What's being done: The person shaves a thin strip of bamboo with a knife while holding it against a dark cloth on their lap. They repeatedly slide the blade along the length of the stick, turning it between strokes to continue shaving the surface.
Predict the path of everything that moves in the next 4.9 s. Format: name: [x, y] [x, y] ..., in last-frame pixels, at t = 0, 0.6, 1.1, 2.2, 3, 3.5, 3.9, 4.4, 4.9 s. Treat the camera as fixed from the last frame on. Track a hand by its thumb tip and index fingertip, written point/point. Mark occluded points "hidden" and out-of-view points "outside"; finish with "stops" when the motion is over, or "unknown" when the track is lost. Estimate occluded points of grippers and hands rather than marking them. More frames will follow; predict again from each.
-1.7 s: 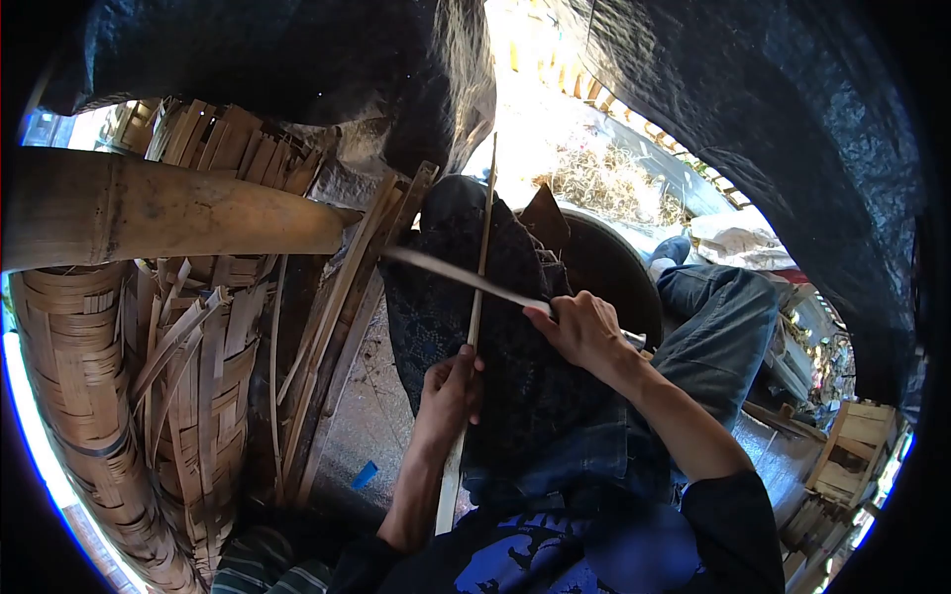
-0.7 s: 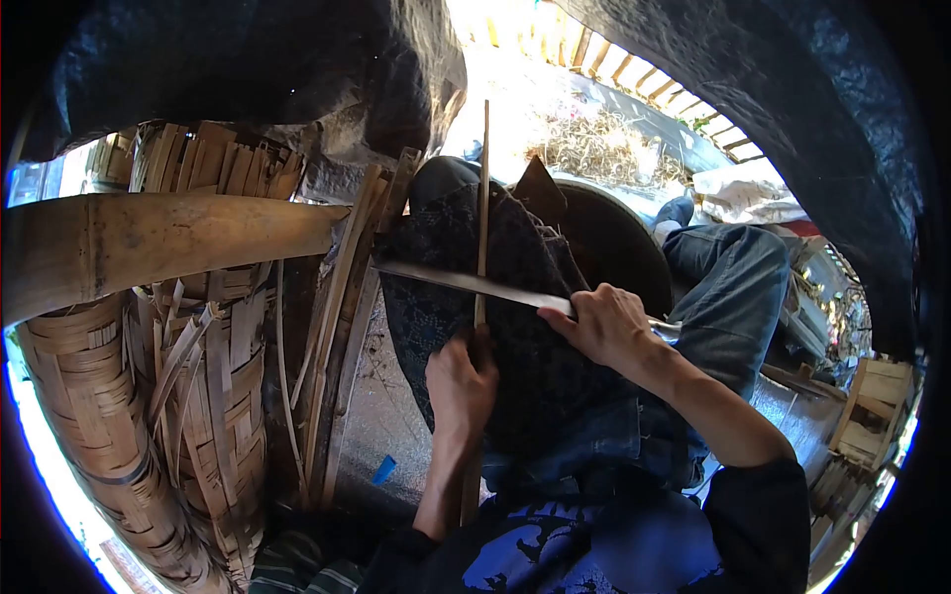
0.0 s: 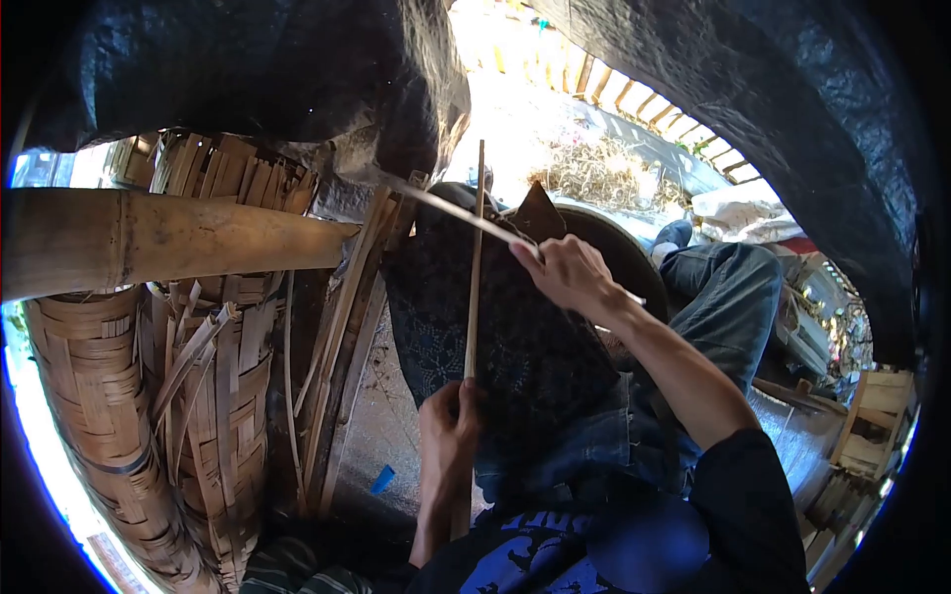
thin bamboo strip: [473, 336] [466, 346] [469, 347] [476, 336] [469, 362] [471, 317] [473, 327] [465, 347] [467, 345]
long-bladed knife: [498, 232] [498, 275] [496, 261] [511, 244] [495, 246] [522, 259] [518, 292] [532, 184] [511, 291]
left hand: [468, 382]/[480, 403] [464, 406]/[474, 427] [463, 398]/[471, 422] [474, 381]/[477, 414] [460, 422]/[476, 455] [474, 364]/[466, 387] [479, 373]/[471, 394] [471, 409]/[472, 434] [468, 392]/[478, 424]
right hand: [533, 265]/[531, 253] [520, 289]/[564, 306] [521, 283]/[553, 286] [552, 277]/[572, 276] [519, 271]/[553, 280] [560, 292]/[577, 284] [545, 308]/[588, 321] [554, 220]/[573, 228] [543, 308]/[585, 319]

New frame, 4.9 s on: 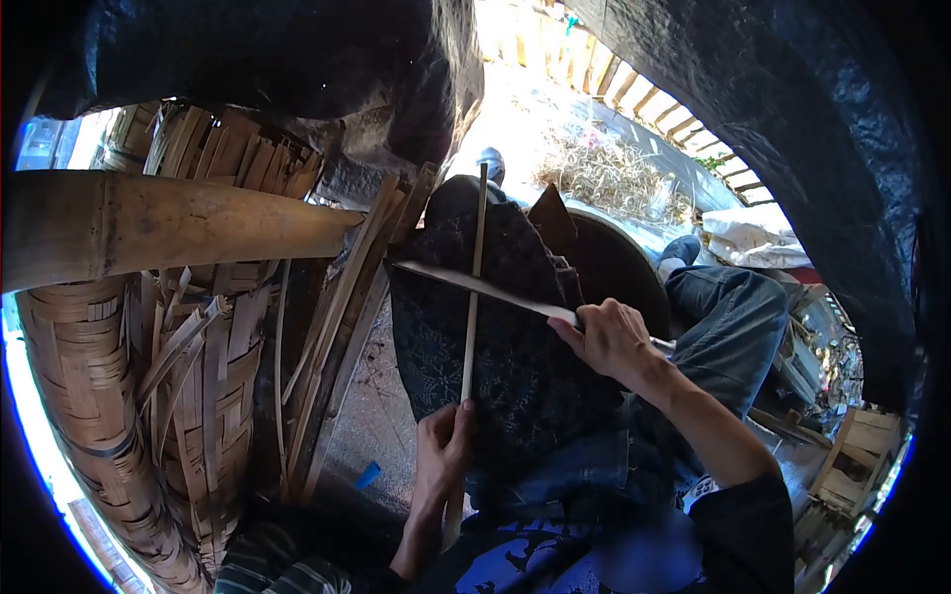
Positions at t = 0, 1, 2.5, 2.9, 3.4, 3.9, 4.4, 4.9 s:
thin bamboo strip: [470, 353] [478, 344] [475, 361] [475, 377] [487, 309] [479, 338] [488, 311] [462, 312]
long-bladed knife: [520, 301] [520, 279] [512, 262] [522, 195] [527, 294] [523, 285] [522, 331] [516, 288]
left hand: [467, 403]/[474, 435] [474, 388]/[474, 417] [459, 410]/[469, 444] [465, 436]/[474, 468] [487, 329]/[476, 354] [468, 425]/[476, 441] [476, 392]/[486, 421] [463, 391]/[466, 417]
right hand: [553, 324]/[593, 337] [552, 297]/[589, 321] [538, 282]/[575, 302] [550, 214]/[584, 253] [557, 310]/[596, 333] [553, 305]/[591, 329] [544, 350]/[593, 356] [544, 313]/[584, 340]

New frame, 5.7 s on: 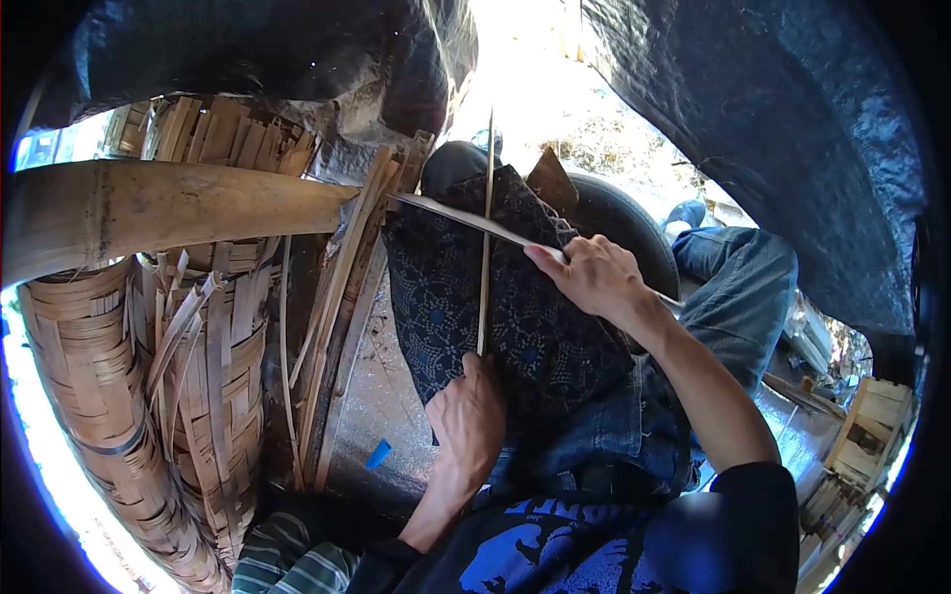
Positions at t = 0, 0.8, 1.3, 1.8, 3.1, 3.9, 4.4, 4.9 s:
thin bamboo strip: [483, 306] [484, 310] [478, 323] [475, 341] [487, 292] [483, 312] [482, 337] [514, 274]
long-bladed knife: [514, 238] [520, 219] [504, 194] [517, 134] [528, 211] [511, 226] [497, 153] [543, 261]
left hand: [484, 358]/[476, 378] [487, 389]/[475, 406] [483, 408]/[472, 427] [475, 449]/[469, 466] [479, 376]/[468, 376] [489, 403]/[476, 393] [487, 419]/[476, 412] [493, 327]/[509, 354]
right hand: [535, 260]/[581, 272] [545, 245]/[559, 230] [512, 210]/[558, 215] [590, 144]/[572, 146] [548, 227]/[591, 251] [533, 238]/[586, 263] [517, 167]/[558, 203] [582, 291]/[603, 322]

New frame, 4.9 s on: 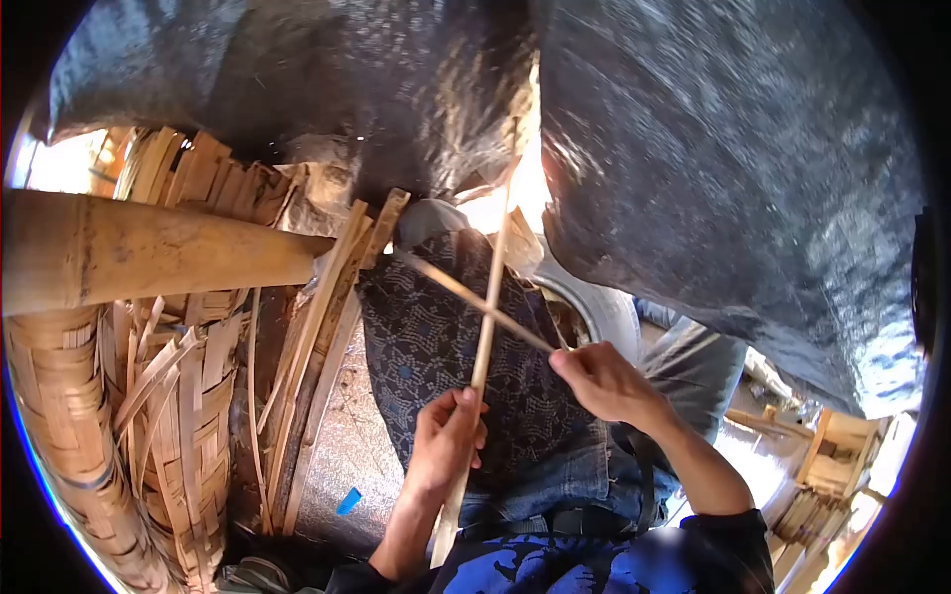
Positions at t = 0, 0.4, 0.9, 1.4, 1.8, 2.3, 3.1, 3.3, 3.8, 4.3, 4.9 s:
thin bamboo strip: [486, 339] [457, 360] [463, 364] [460, 364] [470, 334] [464, 348] [458, 356] [448, 344] [440, 358] [449, 364] [449, 394]
long-bladed knife: [513, 325] [483, 348] [474, 300] [473, 236] [496, 331] [479, 318] [475, 242] [475, 321] [464, 322] [470, 310] [454, 216]
left hand: [467, 389]/[481, 412] [442, 394]/[462, 419] [460, 408]/[457, 435] [461, 416]/[454, 438] [471, 371]/[456, 389] [469, 385]/[454, 400] [459, 413]/[450, 433] [444, 385]/[448, 406] [436, 389]/[448, 414] [443, 390]/[459, 411] [444, 446]/[462, 463]
right hand: [550, 354]/[569, 380] [519, 373]/[534, 369] [500, 329]/[536, 337] [497, 256]/[533, 279] [529, 354]/[555, 352] [494, 332]/[542, 346] [501, 285]/[512, 269] [502, 334]/[548, 355] [481, 338]/[537, 347] [492, 335]/[519, 326] [505, 237]/[467, 226]

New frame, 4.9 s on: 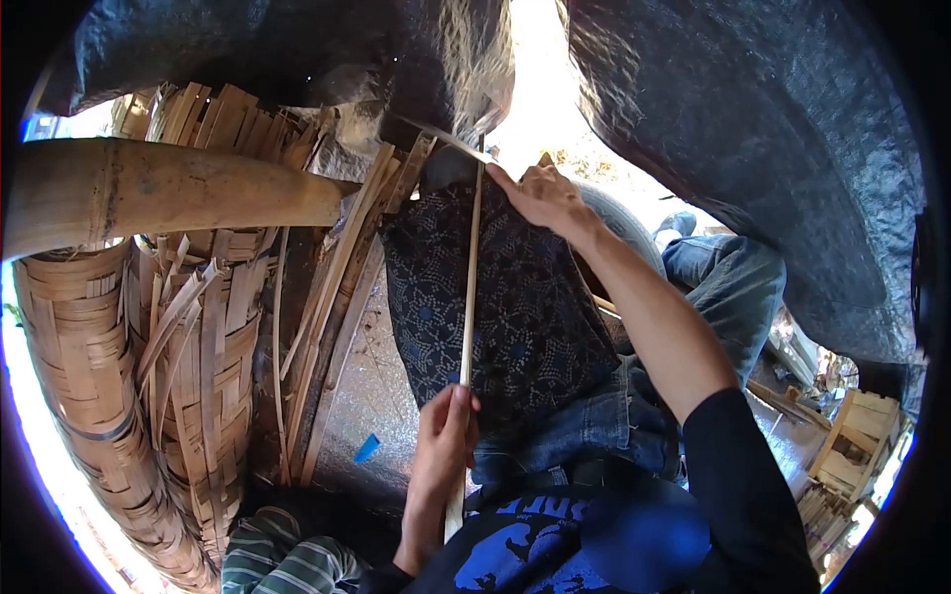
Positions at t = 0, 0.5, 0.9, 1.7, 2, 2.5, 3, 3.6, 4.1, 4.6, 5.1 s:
thin bamboo strip: [470, 330] [476, 293] [472, 322] [478, 289] [475, 308] [481, 292] [481, 303] [487, 291] [495, 288] [486, 266] [477, 289]
long-bladed knife: [481, 157] [509, 216] [498, 187] [504, 319] [521, 309] [536, 271] [508, 286] [519, 271] [524, 270] [508, 279] [498, 285]
left hand: [461, 383]/[479, 403] [469, 356]/[481, 377] [465, 405]/[479, 424] [470, 353]/[479, 369] [470, 348]/[481, 366] [478, 321]/[481, 341] [472, 362]/[480, 377] [477, 359]/[483, 373] [481, 365]/[483, 378] [474, 311]/[490, 333] [462, 323]/[483, 337]
right hand: [533, 179]/[495, 167] [546, 241]/[545, 231] [535, 218]/[543, 233] [555, 376]/[561, 309] [605, 371]/[624, 340] [615, 335]/[618, 346] [583, 338]/[600, 315] [585, 317]/[618, 323] [585, 326]/[614, 313] [581, 322]/[616, 338] [565, 319]/[612, 339]

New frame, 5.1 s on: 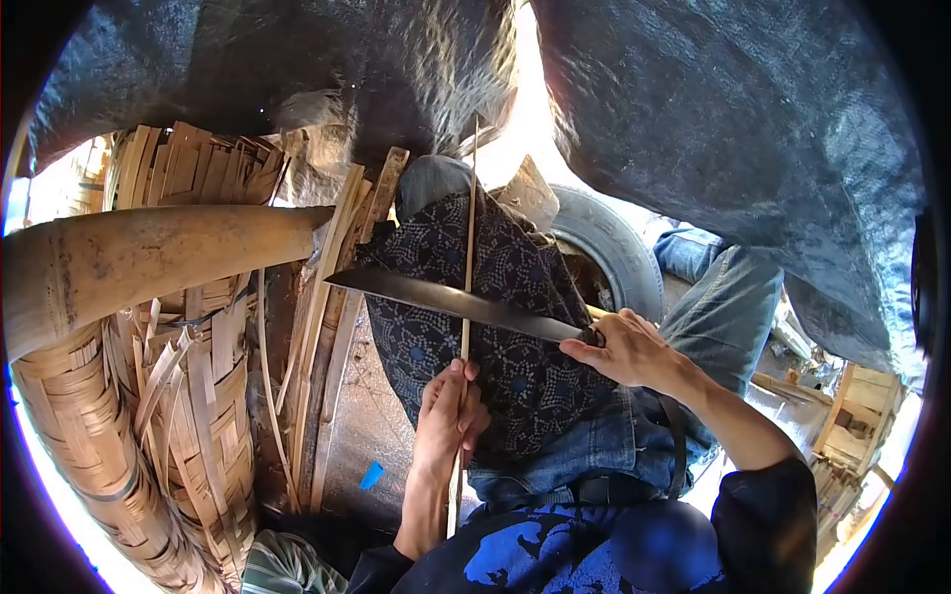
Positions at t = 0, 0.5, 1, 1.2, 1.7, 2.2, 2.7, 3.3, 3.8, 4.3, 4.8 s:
thin bamboo strip: [467, 324] [475, 312] [488, 318] [484, 319] [489, 322] [474, 316] [474, 326] [469, 341] [479, 309] [495, 348] [485, 382]
long-bladed knife: [487, 312] [503, 292] [499, 323] [488, 321] [480, 245] [477, 325] [462, 299] [472, 226] [503, 325] [496, 311] [507, 213]
left hand: [454, 362]/[477, 374] [471, 351]/[490, 368] [484, 359]/[488, 370] [480, 362]/[486, 374] [484, 368]/[495, 385] [470, 371]/[485, 388] [469, 389]/[486, 405] [464, 410]/[483, 423] [482, 371]/[471, 381] [498, 399]/[487, 406] [485, 440]/[476, 452]
right hand: [562, 345]/[612, 357] [587, 343]/[611, 359] [571, 358]/[592, 359] [561, 357]/[601, 363] [535, 290]/[584, 311] [560, 361]/[603, 368] [531, 343]/[576, 340] [524, 273]/[568, 307] [572, 374]/[617, 375] [549, 359]/[600, 362] [549, 262]/[585, 301]

